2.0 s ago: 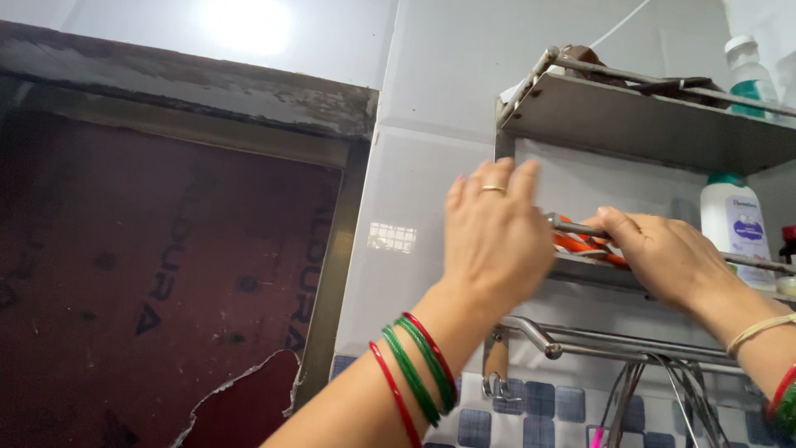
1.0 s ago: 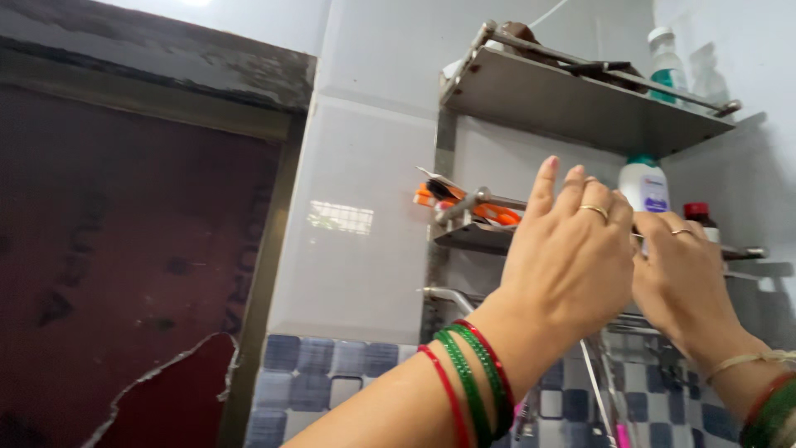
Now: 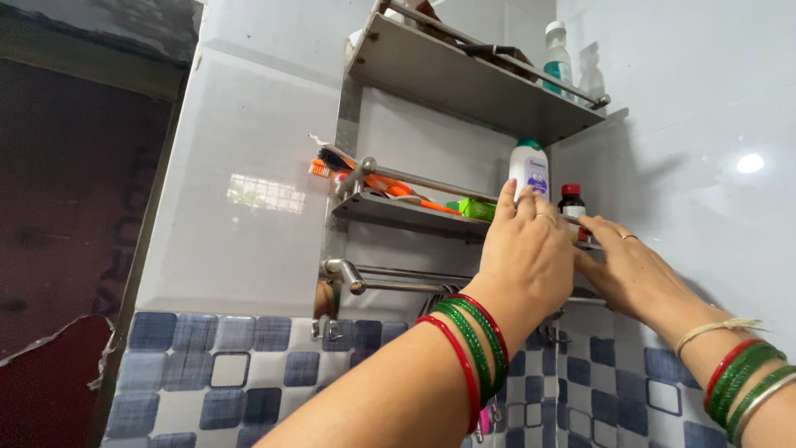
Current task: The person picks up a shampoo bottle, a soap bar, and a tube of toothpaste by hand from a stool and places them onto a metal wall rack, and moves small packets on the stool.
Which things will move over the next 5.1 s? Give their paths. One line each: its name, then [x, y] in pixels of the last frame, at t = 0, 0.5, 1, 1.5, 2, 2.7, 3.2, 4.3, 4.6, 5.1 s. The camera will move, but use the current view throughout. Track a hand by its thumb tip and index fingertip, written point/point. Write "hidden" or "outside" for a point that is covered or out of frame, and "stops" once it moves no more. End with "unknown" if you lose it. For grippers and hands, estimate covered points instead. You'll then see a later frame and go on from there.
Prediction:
left hand: [559, 250]/[547, 205] [541, 245]/[534, 203] [509, 210]/[501, 184] [502, 211]/[499, 198] [500, 220]/[498, 191] [492, 230]/[496, 178] [506, 232]/[500, 185] [496, 315]/[496, 296] [489, 312]/[493, 298] [504, 328]/[502, 301]
right hand: [568, 253]/[586, 214] [550, 247]/[576, 194] [542, 213]/[541, 199] [522, 210]/[521, 197] [519, 211]/[523, 196] [524, 225]/[537, 195] [520, 242]/[542, 195] [505, 314]/[503, 283] [484, 327]/[483, 302] [490, 321]/[502, 289]

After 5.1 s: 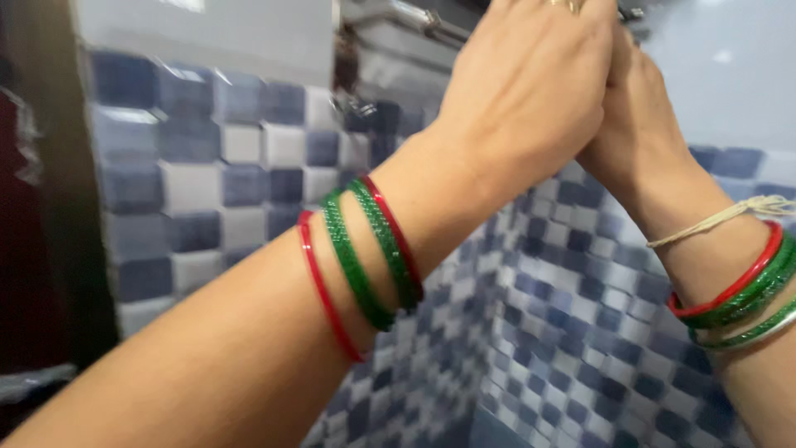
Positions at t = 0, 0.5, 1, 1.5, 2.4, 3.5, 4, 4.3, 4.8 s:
left hand: [592, 57]/[594, 30] [672, 199]/[693, 121] [726, 380]/[751, 302] outside outside outside unknown
right hand: [547, 72]/[566, 38] [647, 223]/[668, 157] [725, 410]/[762, 332] outside outside outside unknown

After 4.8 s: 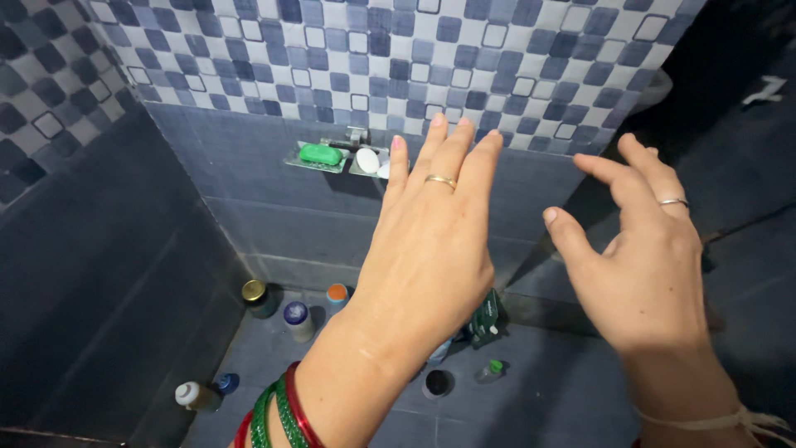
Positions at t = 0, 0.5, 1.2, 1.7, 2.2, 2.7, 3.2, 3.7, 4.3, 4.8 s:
left hand: [457, 222]/[485, 134] [488, 213]/[499, 127] unknown
right hand: [554, 215]/[584, 160] [531, 220]/[559, 152] outside outside unknown

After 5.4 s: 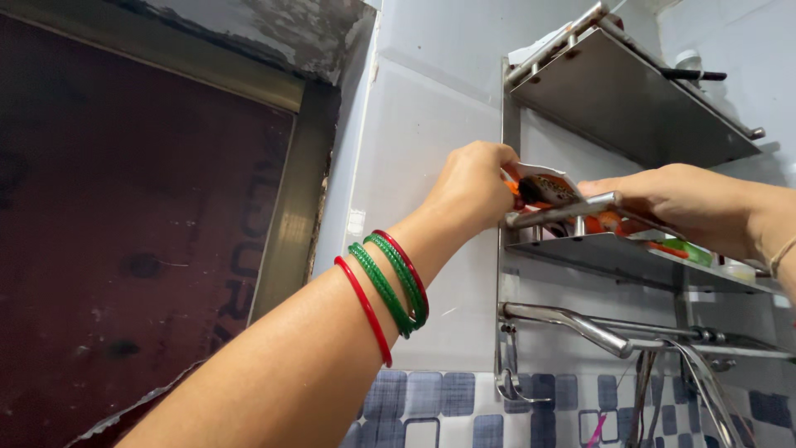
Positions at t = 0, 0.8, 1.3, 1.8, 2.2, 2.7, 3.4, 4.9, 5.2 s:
white Dant Kanti toothpaste tube: [578, 203] [599, 197] [606, 170] [655, 167] outside outside outside outside [665, 184]
left hand: [506, 198]/[519, 176] [548, 181]/[558, 179] [549, 116]/[558, 111] [581, 124]/[583, 120] [622, 157]/[613, 126] outside/[739, 171] outside [713, 193]/[614, 161] [603, 164]/[541, 145]
right hand: [592, 188]/[591, 224] [619, 185]/[596, 201] [638, 196]/[612, 188] [649, 187]/[637, 187] outside outside outside/[778, 314] outside/[739, 210] [694, 204]/[655, 178]

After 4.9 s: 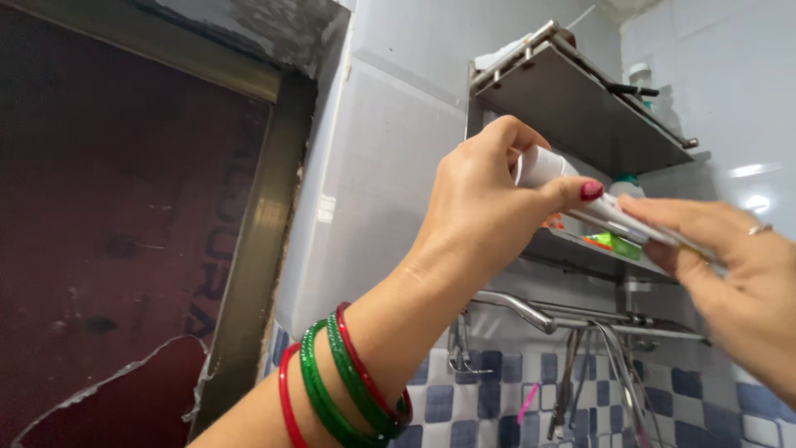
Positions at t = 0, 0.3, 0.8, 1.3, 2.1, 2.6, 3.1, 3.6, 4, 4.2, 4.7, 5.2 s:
white Dant Kanti toothpaste tube: [616, 217] [552, 180] [594, 125] [667, 127] [537, 200] [545, 200] [554, 209] [525, 211] stops
left hand: [596, 188]/[534, 160] [524, 163]/[482, 145] [549, 160]/[513, 132] [583, 212]/[569, 160] [508, 187]/[474, 177] [528, 177]/[504, 175] [562, 208]/[525, 161] [606, 243]/[562, 169] [601, 244]/[548, 167] [606, 246]/[564, 161] [634, 294]/[639, 217] [710, 309]/[712, 266]
right hand: [669, 242]/[628, 204] [600, 199]/[574, 177] [646, 128]/[619, 137] [630, 148]/[623, 144] [561, 198]/[572, 213] [573, 193]/[573, 219] [582, 198]/[575, 219] [568, 216]/[567, 221] [570, 200]/[560, 214] [568, 206]/[556, 192] [653, 287]/[670, 256] [752, 295]/[779, 259]

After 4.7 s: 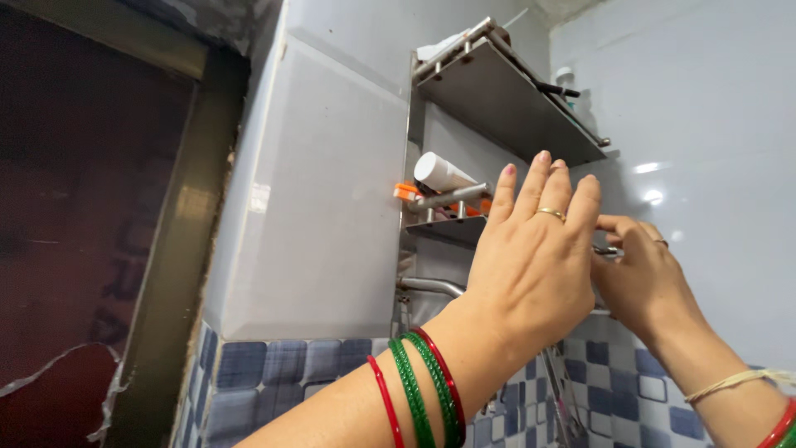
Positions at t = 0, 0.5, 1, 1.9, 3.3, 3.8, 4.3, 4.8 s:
white Himalaya shampoo bottle with teal cap: [568, 190] [568, 190] [568, 190] [586, 201] [585, 196] [587, 197] [595, 197] [588, 196]
small brown bottle with red cap: hidden hidden hidden [597, 227] [607, 244] [614, 246] [621, 248] [613, 253]
left hand: [576, 249]/[583, 177] [635, 262]/[638, 225] [628, 223]/[628, 198] [591, 242]/[583, 244] [586, 243]/[578, 243] [595, 241]/[586, 242] [595, 242]/[588, 238] [601, 245]/[596, 219]
right hand: [586, 251]/[599, 225] [661, 257]/[681, 227] [631, 214]/[654, 189] [578, 221]/[599, 222] [574, 208]/[577, 211] [572, 217]/[574, 220] [582, 208]/[573, 210] [579, 220]/[574, 224]

